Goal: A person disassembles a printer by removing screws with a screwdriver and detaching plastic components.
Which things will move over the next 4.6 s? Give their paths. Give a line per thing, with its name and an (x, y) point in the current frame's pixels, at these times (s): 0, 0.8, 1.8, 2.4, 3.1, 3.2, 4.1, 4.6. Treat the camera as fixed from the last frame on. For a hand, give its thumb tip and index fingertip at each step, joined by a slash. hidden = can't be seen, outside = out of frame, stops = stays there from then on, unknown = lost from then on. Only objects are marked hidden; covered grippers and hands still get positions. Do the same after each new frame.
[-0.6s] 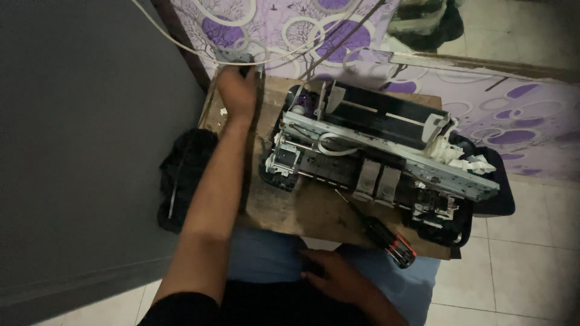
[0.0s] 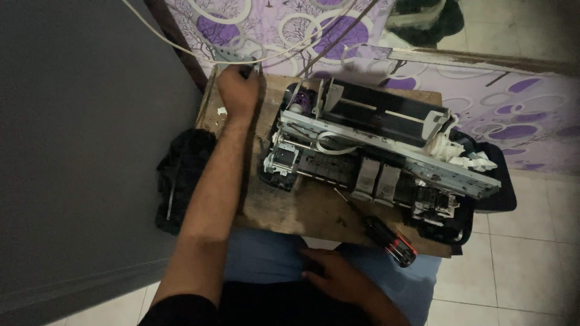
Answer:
partly disassembled printer: (372, 159) (372, 159) (369, 155) (363, 163) stops
black and red screwdriver: (384, 235) (384, 235) (384, 235) (384, 235) (371, 233) (374, 236) (366, 234) (372, 238)
left hand: (252, 71)/(254, 70) (242, 74)/(243, 69) (274, 168)/(266, 160) (264, 195)/(252, 193) (264, 202)/(250, 199) stops
right hand: (303, 275)/(297, 251) (305, 275)/(301, 253) (510, 222)/(487, 190) (448, 248)/(487, 228) (386, 242)/(379, 233) (388, 227)/(384, 235) (370, 233)/(376, 233) (381, 231)/(392, 225)

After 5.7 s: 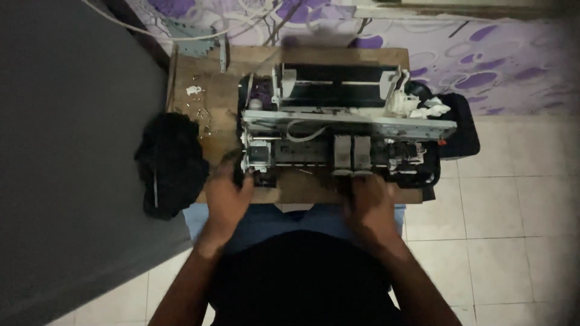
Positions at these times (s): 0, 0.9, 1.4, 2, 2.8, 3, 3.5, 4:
partly disassembled printer: (340, 127) (359, 141) (372, 172) (379, 173) (378, 173) (381, 171) (375, 172) (375, 172)
black and red screwdriver: (344, 187) (462, 208) (449, 286) (453, 261) (458, 261) (461, 258) (471, 245) (513, 151)
long grey ribbon cable: (252, 78) (252, 78) (283, 75) (318, 71) (355, 28) (403, 41) (461, 49) (293, 21)
left hand: (252, 176)/(244, 165) (254, 184)/(261, 165) (272, 140)/(282, 130) (331, 63)/(324, 67) (355, 40)/(348, 57) (395, 58)/(404, 62) (427, 54)/(420, 65) (283, 41)/(289, 55)
right hand: (344, 199)/(352, 179) (471, 201)/(469, 183) (449, 288)/(446, 272) (461, 247)/(450, 228) (439, 260)/(452, 250) (438, 261)/(446, 251) (460, 241)/(466, 226) (484, 175)/(496, 145)

